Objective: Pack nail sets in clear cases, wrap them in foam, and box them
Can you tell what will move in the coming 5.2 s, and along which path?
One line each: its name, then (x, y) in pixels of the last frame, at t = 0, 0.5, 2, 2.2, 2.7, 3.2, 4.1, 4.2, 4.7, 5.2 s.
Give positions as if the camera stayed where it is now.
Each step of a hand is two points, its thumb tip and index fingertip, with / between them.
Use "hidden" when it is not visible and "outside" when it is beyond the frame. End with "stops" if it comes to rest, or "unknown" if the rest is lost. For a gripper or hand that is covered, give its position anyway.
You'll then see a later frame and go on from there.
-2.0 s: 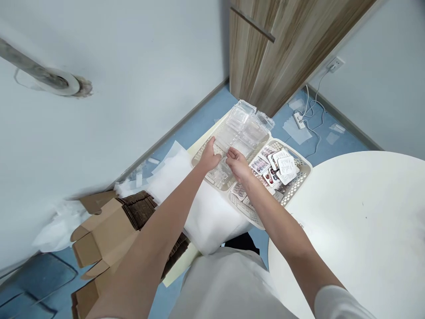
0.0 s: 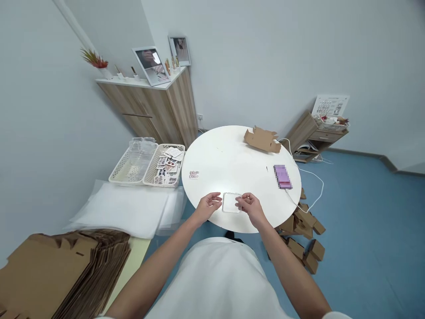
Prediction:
clear plastic hinged case: (232, 202) (247, 200) (259, 195) (259, 195) (259, 195) (258, 194) (257, 186) (257, 186) (250, 190) (244, 199)
left hand: (221, 203)/(221, 195) (241, 199)/(239, 197) (259, 204)/(256, 186) (259, 205)/(255, 185) (259, 206)/(254, 186) (260, 202)/(253, 184) (259, 195)/(252, 178) (256, 192)/(249, 178) (249, 199)/(243, 187) (240, 207)/(238, 198)
right hand: (240, 200)/(243, 199) (257, 198)/(257, 196) (264, 206)/(263, 195) (265, 206)/(263, 194) (265, 207)/(262, 196) (262, 204)/(262, 193) (261, 194)/(261, 184) (262, 195)/(261, 184) (259, 181)/(253, 184) (251, 205)/(249, 197)

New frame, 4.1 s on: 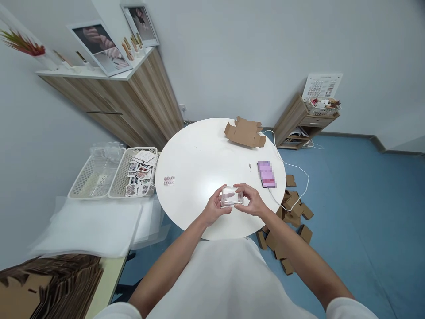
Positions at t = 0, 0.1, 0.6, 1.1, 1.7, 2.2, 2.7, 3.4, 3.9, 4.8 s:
clear plastic hinged case: (232, 197) (232, 196) (228, 197) (224, 204) (221, 202) (221, 193) stops
left hand: (232, 209)/(227, 186) (229, 206)/(224, 186) (224, 211)/(220, 195) (219, 215)/(217, 204) (216, 220)/(215, 210) (215, 210)/(214, 199) (215, 215)/(214, 200) (202, 215)/(201, 205) (158, 191)/(163, 183) (163, 186)/(168, 180)
right hand: (235, 207)/(235, 195) (236, 207)/(235, 194) (237, 188)/(231, 189) (231, 211)/(230, 201) (229, 217)/(230, 209) (226, 209)/(229, 201) (225, 211)/(230, 201) (225, 215)/(224, 207) (190, 199)/(188, 191) (176, 188)/(175, 177)

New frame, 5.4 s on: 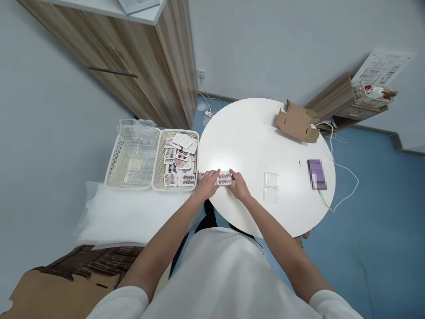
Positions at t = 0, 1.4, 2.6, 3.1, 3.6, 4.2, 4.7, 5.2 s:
clear plastic hinged case: (271, 189) (271, 189) (272, 188) (273, 190) (277, 194) (289, 198) (291, 204) (290, 200)
card of pink press-on nails: (224, 179) (271, 195) (271, 196) (272, 197) (276, 201) (288, 207) (291, 207) (290, 200)
left hand: (218, 186)/(221, 171) (262, 200)/(266, 190) (264, 195)/(265, 187) (264, 201)/(266, 197) (269, 204)/(266, 194) (281, 210)/(276, 200) (284, 209)/(277, 200) (282, 206)/(276, 196)
right hand: (229, 186)/(230, 170) (274, 203)/(273, 189) (274, 208)/(275, 195) (279, 206)/(278, 194) (286, 206)/(283, 197) (299, 196)/(293, 191) (303, 200)/(299, 197) (302, 202)/(295, 196)

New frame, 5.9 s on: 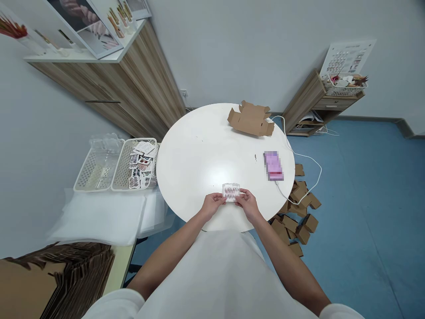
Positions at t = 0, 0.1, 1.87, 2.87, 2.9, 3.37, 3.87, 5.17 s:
clear plastic hinged case: (231, 191) (231, 191) (168, 170) stops
card of pink press-on nails: (231, 192) (231, 191) (168, 170) stops
white foam sheet: (100, 217) (100, 217) (100, 217) (100, 217) (100, 217) (94, 218) (90, 220) (134, 184)
left hand: (227, 199)/(225, 197) (226, 198)/(225, 197) (167, 182)/(164, 173) (137, 230)/(130, 223) (137, 230)/(130, 223) (129, 229)/(123, 221) (113, 229)/(117, 227) (135, 213)/(128, 209)
right hand: (237, 197)/(239, 191) (236, 196)/(239, 191) (170, 179)/(173, 170) (136, 216)/(131, 207) (135, 216)/(130, 207) (122, 226)/(117, 224) (107, 225)/(113, 211) (150, 194)/(156, 185)

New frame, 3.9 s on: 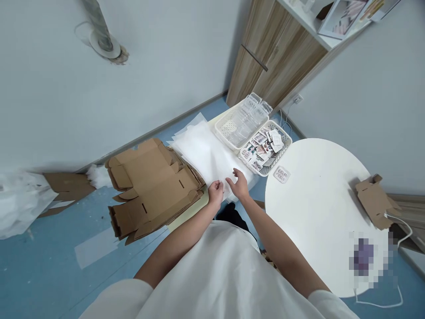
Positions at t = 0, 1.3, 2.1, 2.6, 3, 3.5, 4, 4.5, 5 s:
clear plastic hinged case: (282, 175) (282, 175) (282, 175) (282, 175) (282, 175) (285, 176) (317, 223) (325, 243) (328, 249)
card of pink press-on nails: (282, 175) (282, 175) (282, 175) (282, 175) (282, 175) (283, 175) (310, 221) (313, 237) (312, 237)
white foam sheet: (207, 157) (263, 167) (309, 222) (315, 220) (315, 220) (315, 220) (315, 220) (315, 220) (314, 224)
left hand: (223, 183)/(222, 182) (251, 191)/(242, 179) (295, 226)/(296, 210) (298, 229)/(301, 223) (292, 210)/(293, 196) unknown
right hand: (227, 179)/(232, 170) (291, 199)/(297, 195) (320, 257)/(323, 250) (315, 254)/(314, 246) (311, 232)/(311, 224) (284, 190)/(286, 180) (310, 235)/(311, 226) (315, 254)/(315, 243) (313, 258)/(308, 257)

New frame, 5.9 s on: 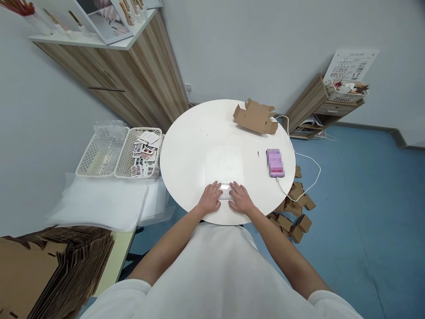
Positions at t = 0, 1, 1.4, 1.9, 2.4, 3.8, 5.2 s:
white foam sheet: (224, 174) (223, 180) (223, 180) (225, 183) stops
left hand: (219, 201)/(225, 196) (215, 189)/(217, 186) (221, 196)/(221, 184) (220, 189)/(220, 187) (215, 182)/(215, 174) (217, 185)/(212, 182) (221, 198)/(226, 186)
right hand: (231, 201)/(229, 196) (232, 186)/(231, 183) (232, 195)/(229, 187) (230, 189)/(230, 188) (242, 186)/(248, 177) (230, 191)/(232, 181) (230, 198)/(226, 188)

